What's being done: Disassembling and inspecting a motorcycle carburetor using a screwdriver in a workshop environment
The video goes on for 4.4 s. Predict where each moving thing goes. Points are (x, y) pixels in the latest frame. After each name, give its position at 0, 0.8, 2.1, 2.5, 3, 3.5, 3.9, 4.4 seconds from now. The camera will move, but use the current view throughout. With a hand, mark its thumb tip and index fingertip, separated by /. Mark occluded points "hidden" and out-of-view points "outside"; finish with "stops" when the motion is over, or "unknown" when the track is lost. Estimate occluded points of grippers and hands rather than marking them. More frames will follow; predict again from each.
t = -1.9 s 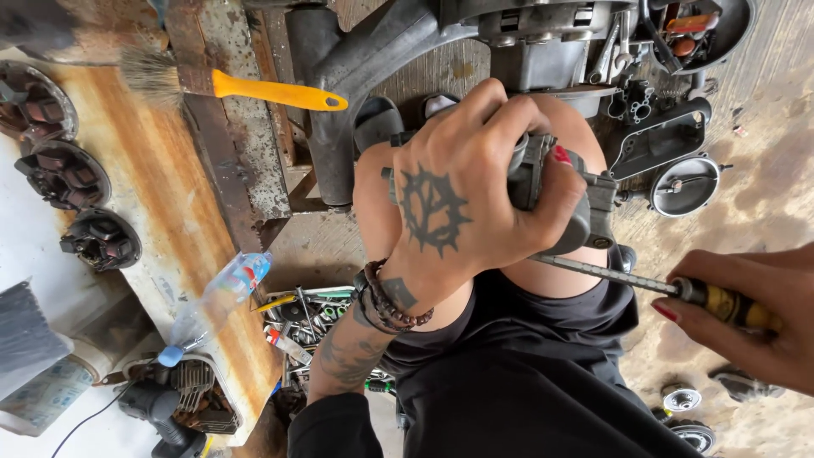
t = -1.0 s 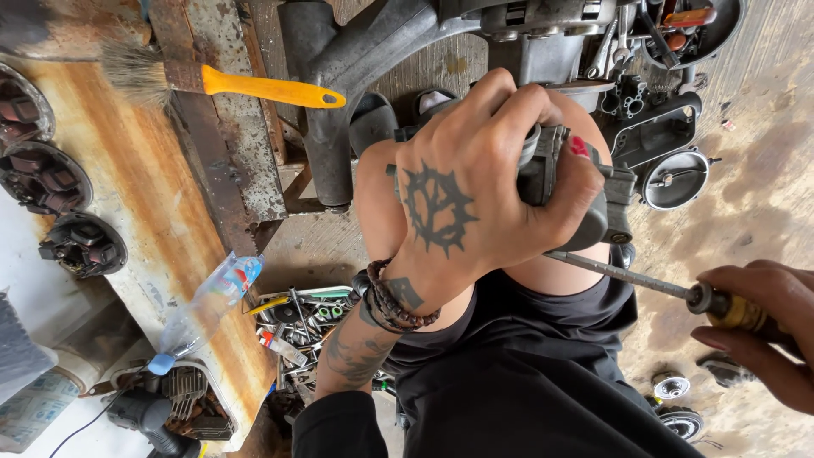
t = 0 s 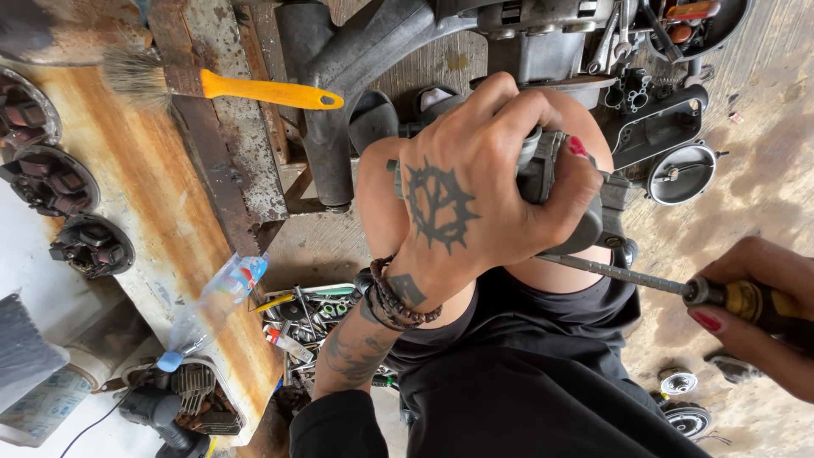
gray metal carburetor: (560, 187) (563, 188) (556, 178) (551, 176) (545, 175) (555, 177) (557, 189) (584, 212)
large yellow and black screwdriver: (693, 290) (698, 292) (762, 302) (711, 292) (712, 283) (694, 274) (722, 268) (723, 280)
left hand: (580, 156)/(553, 136) (580, 153)/(551, 144) (585, 147)/(553, 132) (585, 145)/(562, 122) (570, 140)/(556, 125) (574, 121)/(543, 130) (579, 136)/(566, 130) (620, 277)/(543, 175)
right hand: (696, 317)/(698, 306) (692, 323)/(705, 277) (783, 321)/(795, 282) (685, 317)/(704, 295) (693, 298)/(714, 278) (664, 290)/(696, 273) (738, 300)/(706, 251) (718, 324)/(716, 283)

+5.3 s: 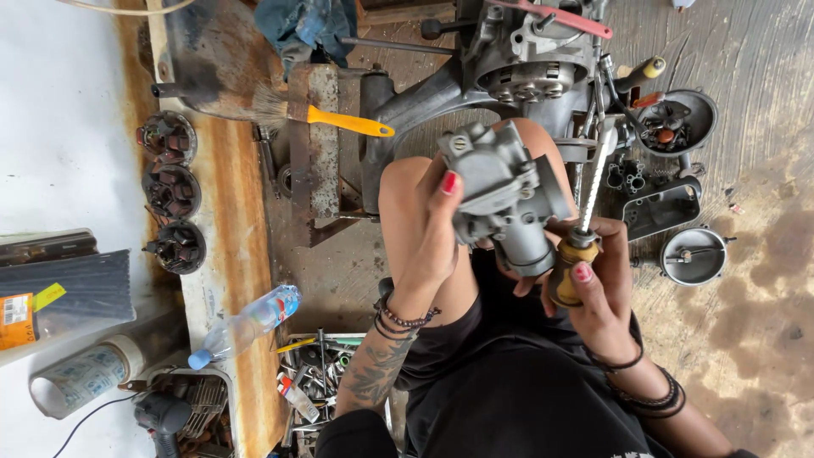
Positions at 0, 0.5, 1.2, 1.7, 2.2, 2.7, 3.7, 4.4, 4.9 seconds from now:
gray metal carburetor: (501, 191) (490, 169) (437, 197) (432, 203) (436, 203) (424, 189) (428, 175) (433, 183) (440, 180)
large yellow and black screwdriver: (582, 235) (567, 219) (603, 273) (602, 283) (606, 279) outside outside outside hidden
left hand: (453, 177)/(473, 153) (435, 194)/(452, 145) (402, 237)/(436, 139) (394, 242)/(430, 147) (399, 239)/(434, 147) (364, 198)/(415, 130) (369, 169)/(421, 120) (404, 192)/(412, 150) (374, 188)/(425, 129)
right hand: (580, 268)/(577, 238) (572, 254)/(572, 216) (620, 300)/(626, 258) (619, 320)/(625, 269) (620, 321)/(634, 269) (647, 23)/outside (727, 17)/(735, 2) (652, 94)/(660, 89) unknown

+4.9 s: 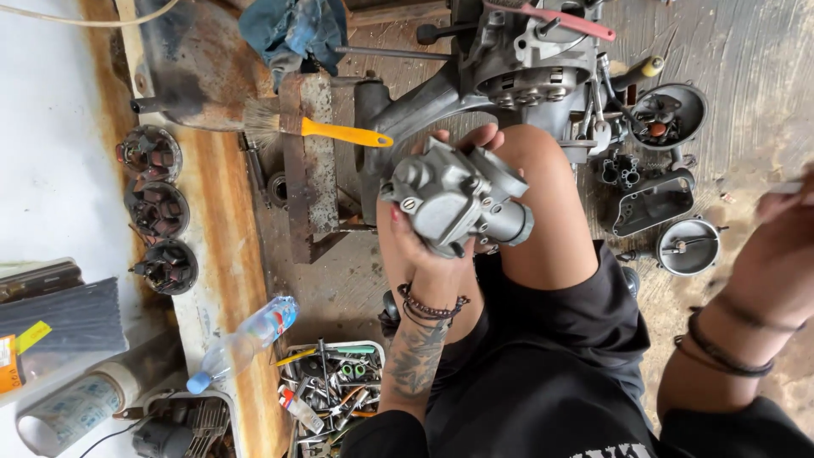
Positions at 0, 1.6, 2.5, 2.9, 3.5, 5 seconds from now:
gray metal carburetor: (458, 197) (447, 212) (449, 212) (447, 209) (447, 206) (452, 203)
thin screwdriver with translucent orange handle: hidden (660, 262) (641, 270) (621, 270) (610, 272) (643, 259)
left hand: (388, 209)/(439, 144) (407, 246)/(427, 157) (410, 247)/(427, 158) (412, 239)/(426, 158) (406, 231)/(429, 154) (408, 227)/(433, 150)

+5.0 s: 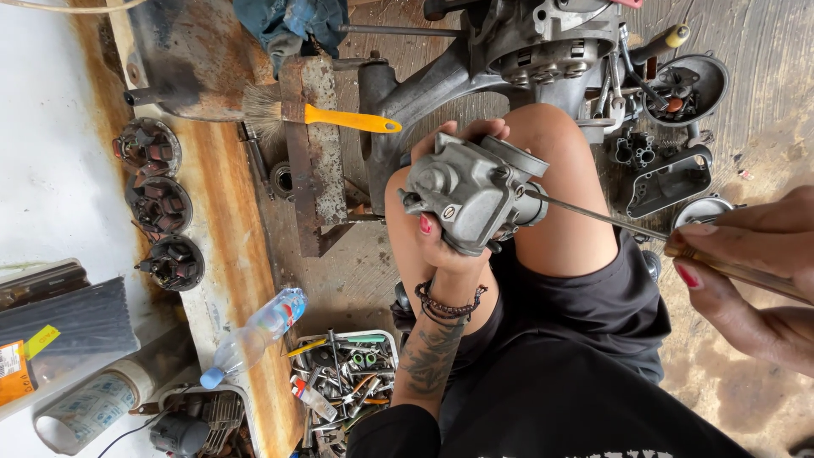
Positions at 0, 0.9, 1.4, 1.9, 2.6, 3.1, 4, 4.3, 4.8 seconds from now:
thin screwdriver with translucent orange handle: (679, 246) (650, 251) (659, 237) (663, 231) (654, 244) (644, 256) (650, 235) (656, 224) (658, 231)
right hand: (687, 280)/(677, 234) (631, 312)/(644, 244) (681, 278)/(663, 229) (679, 257)/(666, 197) (677, 317)/(655, 224) (696, 272)/(646, 256) (659, 296)/(644, 222) (668, 229)/(705, 264) (701, 291)/(698, 175)

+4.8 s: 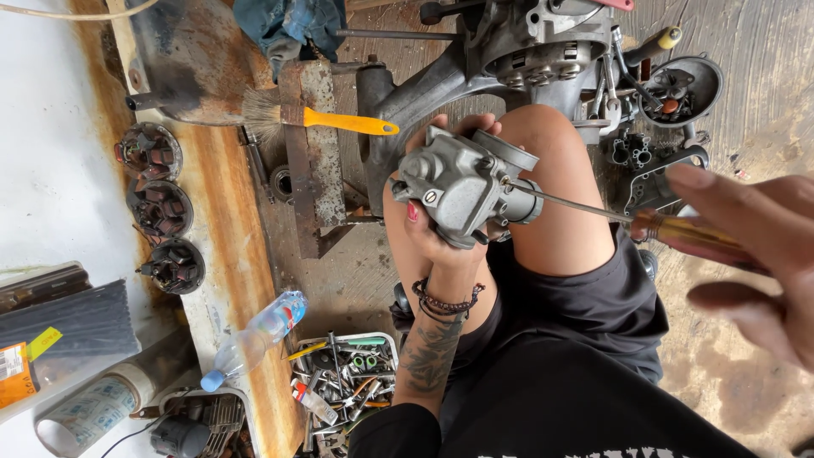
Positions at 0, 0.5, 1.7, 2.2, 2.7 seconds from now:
thin screwdriver with translucent orange handle: (645, 225) (643, 235) (644, 229) (635, 246) (643, 229)
right hand: (688, 284)/(681, 169) (714, 283)/(680, 256) (691, 260)/(683, 223) (692, 298)/(675, 255) (683, 325)/(692, 197)

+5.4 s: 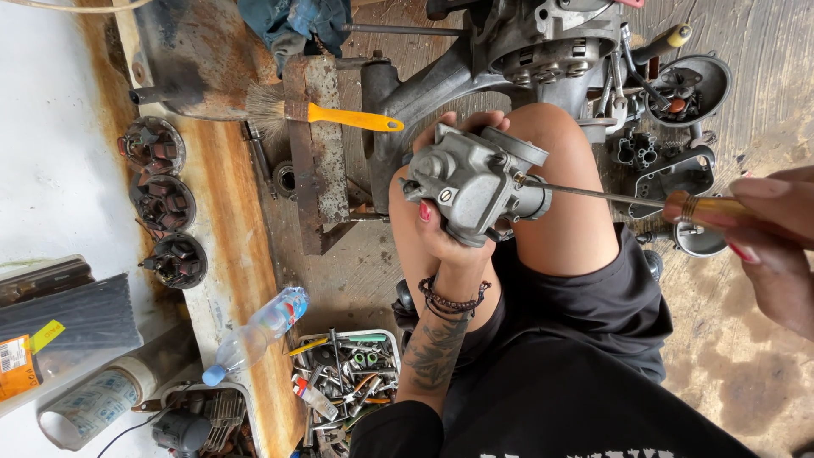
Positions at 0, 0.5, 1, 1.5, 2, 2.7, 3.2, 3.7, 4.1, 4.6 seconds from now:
gray metal carburetor: (474, 182) (475, 182) (482, 181) (487, 182) stops
thin screwdriver with translucent orange handle: hidden hidden (737, 198) (615, 192) (618, 207) (673, 205) (642, 211) stops
small brass needle screw: (520, 179) (521, 179) (528, 179) (543, 178) (549, 180) (576, 188) (555, 182) (554, 180) (561, 183) (557, 188)
left hand: (422, 212)/(448, 121) (423, 211)/(449, 119) (434, 204)/(455, 124) (451, 211)/(464, 126) (458, 214)/(470, 126) (443, 209)/(462, 125) (450, 210)/(466, 126) (461, 217)/(471, 125) stops

